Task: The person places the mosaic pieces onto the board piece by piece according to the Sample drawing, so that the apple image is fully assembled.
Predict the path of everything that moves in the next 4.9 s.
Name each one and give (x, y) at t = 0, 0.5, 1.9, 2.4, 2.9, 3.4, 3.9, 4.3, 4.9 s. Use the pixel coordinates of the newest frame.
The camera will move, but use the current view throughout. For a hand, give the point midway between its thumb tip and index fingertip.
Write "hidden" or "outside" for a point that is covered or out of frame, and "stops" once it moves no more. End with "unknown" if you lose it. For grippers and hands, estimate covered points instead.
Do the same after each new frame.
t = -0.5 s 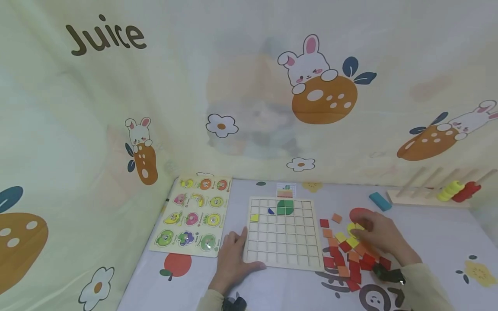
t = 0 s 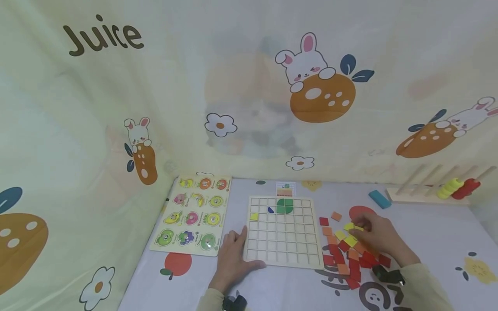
yellow square tile: (351, 241) (351, 241) (349, 240) (350, 240) (354, 243) (357, 241) (355, 227) (349, 212) (313, 203)
right hand: (356, 225) (360, 226) (354, 234) (349, 240) (351, 242) (353, 240) (353, 225) (351, 208) (320, 200)

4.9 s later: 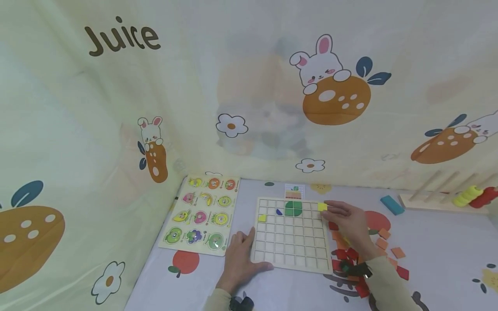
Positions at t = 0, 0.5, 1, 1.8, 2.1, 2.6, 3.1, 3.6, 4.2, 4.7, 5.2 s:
yellow square tile: (322, 206) (290, 206) (272, 216) stops
yellow square tile: (351, 231) (351, 231) (351, 231) (351, 231) (351, 231) (351, 231) (351, 231) (352, 230) (349, 217) (328, 212) (292, 212)
right hand: (330, 203) (299, 205) (280, 214) (279, 217) (291, 214) (351, 224) (358, 229) (360, 228) (353, 213) (333, 208) (299, 210)

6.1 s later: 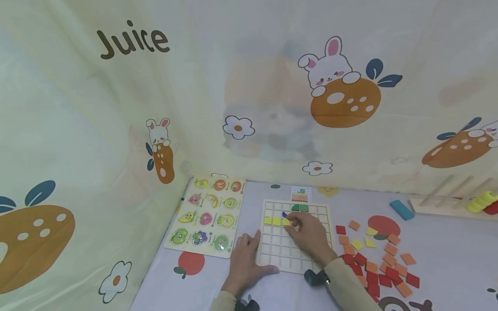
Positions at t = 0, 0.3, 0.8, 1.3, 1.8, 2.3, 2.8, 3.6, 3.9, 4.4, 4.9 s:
yellow square tile: (372, 232) (372, 232) (372, 232) (372, 232) (371, 232) (370, 231) (371, 227) (330, 222) (310, 222) (295, 223) (295, 223)
right hand: (293, 221) (293, 221) (299, 220) (360, 223) (375, 230) (372, 228) (371, 224) (336, 218) (316, 220) (303, 221) (304, 221)

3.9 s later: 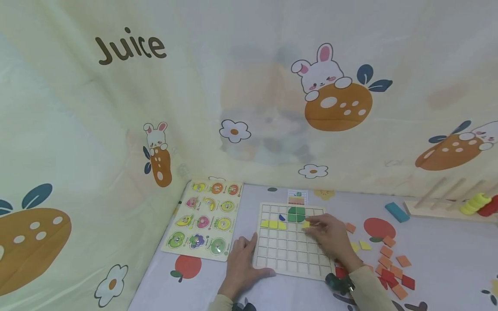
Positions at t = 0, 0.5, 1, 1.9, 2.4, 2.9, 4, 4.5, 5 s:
yellow square tile: (306, 225) (292, 226) stops
yellow square tile: (356, 246) (356, 246) (356, 246) (354, 247) (353, 248) (354, 248) (325, 220) (309, 221) (302, 227)
right hand: (312, 222) (299, 223) (301, 223) (334, 226) (356, 245) (355, 245) (328, 216) (315, 220) (309, 226)

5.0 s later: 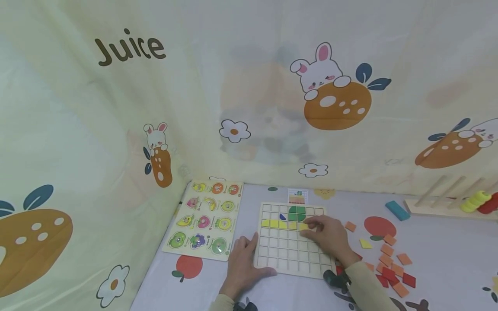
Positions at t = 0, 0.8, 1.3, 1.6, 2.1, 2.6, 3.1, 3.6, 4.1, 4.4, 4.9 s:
yellow square tile: (366, 244) (366, 244) (365, 243) (365, 243) (365, 242) (359, 239) (345, 222) (313, 223) stops
right hand: (309, 225) (311, 223) (346, 223) (366, 233) (367, 241) (363, 235) (348, 217) (324, 219) (318, 220) (319, 220) (320, 224)

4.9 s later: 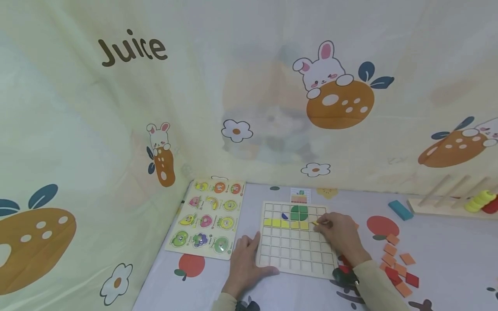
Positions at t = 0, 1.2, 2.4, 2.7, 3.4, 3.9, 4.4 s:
orange square tile: (356, 225) (356, 225) (354, 226) (356, 223) (327, 221) (316, 233) (315, 234)
right hand: (322, 223) (320, 223) (356, 223) (357, 218) (333, 218) (321, 230) (321, 231)

